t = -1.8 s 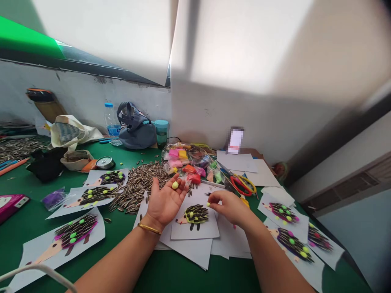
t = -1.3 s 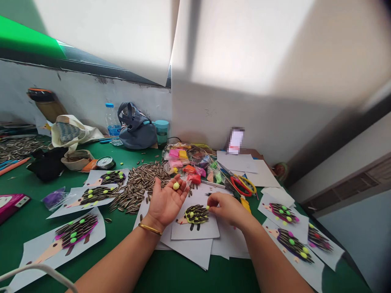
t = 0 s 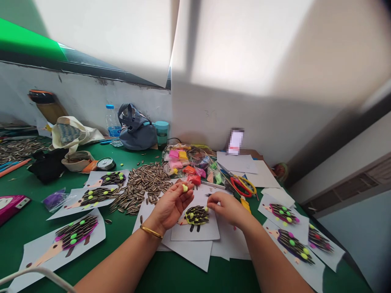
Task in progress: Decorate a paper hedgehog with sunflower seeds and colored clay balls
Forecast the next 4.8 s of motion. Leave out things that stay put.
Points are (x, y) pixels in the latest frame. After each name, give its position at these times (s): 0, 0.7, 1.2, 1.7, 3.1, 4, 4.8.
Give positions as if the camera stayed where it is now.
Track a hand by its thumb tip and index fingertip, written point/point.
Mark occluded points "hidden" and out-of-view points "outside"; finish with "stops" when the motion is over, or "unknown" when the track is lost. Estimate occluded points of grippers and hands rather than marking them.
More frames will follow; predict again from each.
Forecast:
yellow-green clay lump: (185, 188) (189, 194) (193, 199) (191, 200) (179, 188) (187, 192) (180, 188)
left hand: (184, 186)/(185, 183) (203, 200)/(201, 208) (199, 200)/(198, 203) (202, 202)/(200, 203) (168, 180)/(184, 177) (175, 181)/(192, 179) (168, 178)/(182, 177)
right hand: (210, 204)/(209, 207) (201, 205)/(196, 203) (200, 203)/(198, 202) (201, 204)/(196, 203) (179, 232)/(176, 204) (197, 203)/(195, 202) (203, 205)/(202, 204)

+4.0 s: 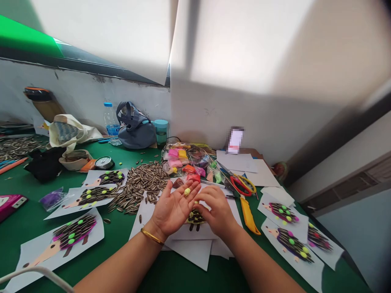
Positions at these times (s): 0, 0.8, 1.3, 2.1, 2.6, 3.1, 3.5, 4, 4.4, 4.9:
yellow-green clay lump: (187, 191) (179, 187) stops
left hand: (174, 180)/(192, 179) (167, 177)/(182, 176) stops
right hand: (197, 202)/(194, 202) (203, 204)/(202, 203) (204, 203)/(199, 200) (204, 208)/(201, 207) (203, 208)/(201, 208) (203, 204)/(199, 207) (205, 207)/(200, 208) (205, 206)/(198, 206) (202, 207)/(199, 208) (202, 204)/(200, 208)

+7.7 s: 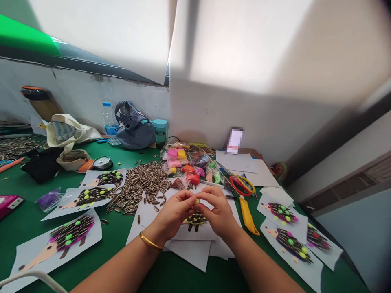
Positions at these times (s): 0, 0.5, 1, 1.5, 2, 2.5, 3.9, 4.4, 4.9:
yellow-green clay lump: (197, 200) (196, 200) (194, 199) (191, 198) hidden hidden (180, 194) (173, 189) (174, 190)
small yellow-green clay ball: hidden hidden hidden hidden hidden hidden (184, 212) (206, 214) (202, 215)
left hand: (197, 196)/(194, 199) (198, 200)/(197, 202) (199, 200)/(193, 211) (193, 191)/(197, 198) (195, 193)/(196, 194) (191, 194)/(195, 188) (167, 181)/(188, 180) (161, 178)/(179, 175) (163, 178)/(179, 177)
right hand: (197, 204)/(193, 196) (196, 205)/(195, 193) (198, 205)/(196, 206) (203, 197)/(197, 193) (203, 199)/(195, 193) (193, 209)/(185, 204) (186, 213)/(185, 213) (209, 215)/(206, 214) (204, 217)/(203, 215)

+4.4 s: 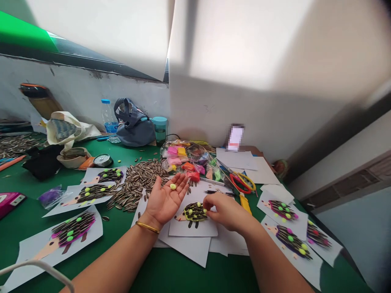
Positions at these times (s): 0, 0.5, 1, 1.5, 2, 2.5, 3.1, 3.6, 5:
yellow-green clay lump: (173, 186) (174, 188) (174, 188) (174, 187) (182, 194) (184, 194) (187, 196) hidden (186, 185)
left hand: (160, 176)/(178, 173) (163, 176)/(179, 174) (164, 176)/(179, 174) (165, 176)/(180, 175) (186, 189)/(188, 178) (169, 182)/(196, 177) (166, 178)/(195, 176) (197, 195)/(200, 199) (187, 185)/(185, 181)
right hand: (209, 212)/(206, 211) (204, 214)/(203, 212) (205, 214)/(202, 214) (203, 213)/(202, 214) (196, 202)/(198, 196) (166, 265)/(166, 203) (186, 218)/(185, 188) (199, 201)/(196, 196) (245, 171)/(239, 169)

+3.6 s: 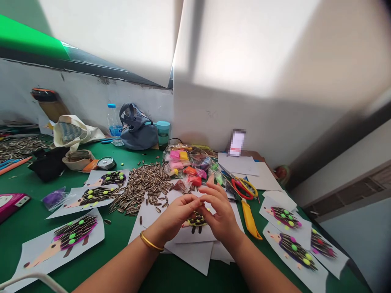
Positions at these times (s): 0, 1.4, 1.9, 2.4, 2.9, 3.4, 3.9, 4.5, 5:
yellow-green clay lump: hidden (189, 190) (182, 186) (176, 182) (170, 178) (183, 196) hidden hidden hidden
clear bag of pale pink clay: (211, 178) (211, 178) (213, 179) (225, 180) (217, 187) (202, 192) (216, 192) (210, 193) hidden
left hand: (200, 200)/(203, 204) (190, 189)/(188, 186) (191, 189)/(189, 187) (186, 185)/(187, 183) (174, 177)/(170, 174) (183, 199)/(184, 194) (183, 201)/(185, 201) (184, 193)/(183, 200) (189, 191)/(190, 193)
right hand: (201, 205)/(198, 201) (248, 177)/(242, 174) (219, 183)/(216, 177) (233, 176)/(233, 177) (224, 184)/(222, 182) (209, 196)/(203, 194) (227, 187)/(226, 183) (208, 177)/(205, 171) (207, 183)/(205, 174)

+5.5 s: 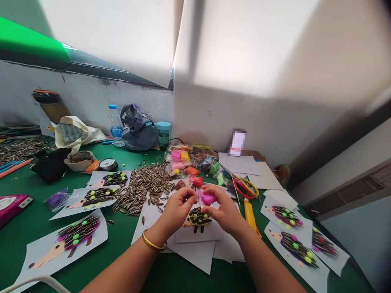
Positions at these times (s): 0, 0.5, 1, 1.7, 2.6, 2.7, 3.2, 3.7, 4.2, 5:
left hand: (197, 197)/(198, 200) (196, 199)/(198, 199) (201, 200)/(201, 193) (200, 203)/(203, 196) (200, 201)/(201, 197) (200, 202)/(200, 197) (197, 200)/(199, 199) (198, 201)/(199, 201) (192, 194)/(195, 191) (191, 188)/(192, 182)
right hand: (202, 207)/(201, 193) (204, 204)/(203, 196) (207, 202)/(202, 200) (208, 200)/(209, 188) (208, 199)/(205, 196) (207, 201)/(204, 198) (208, 199)/(204, 194) (209, 198)/(204, 194) (210, 195)/(206, 191) (211, 198)/(204, 189)

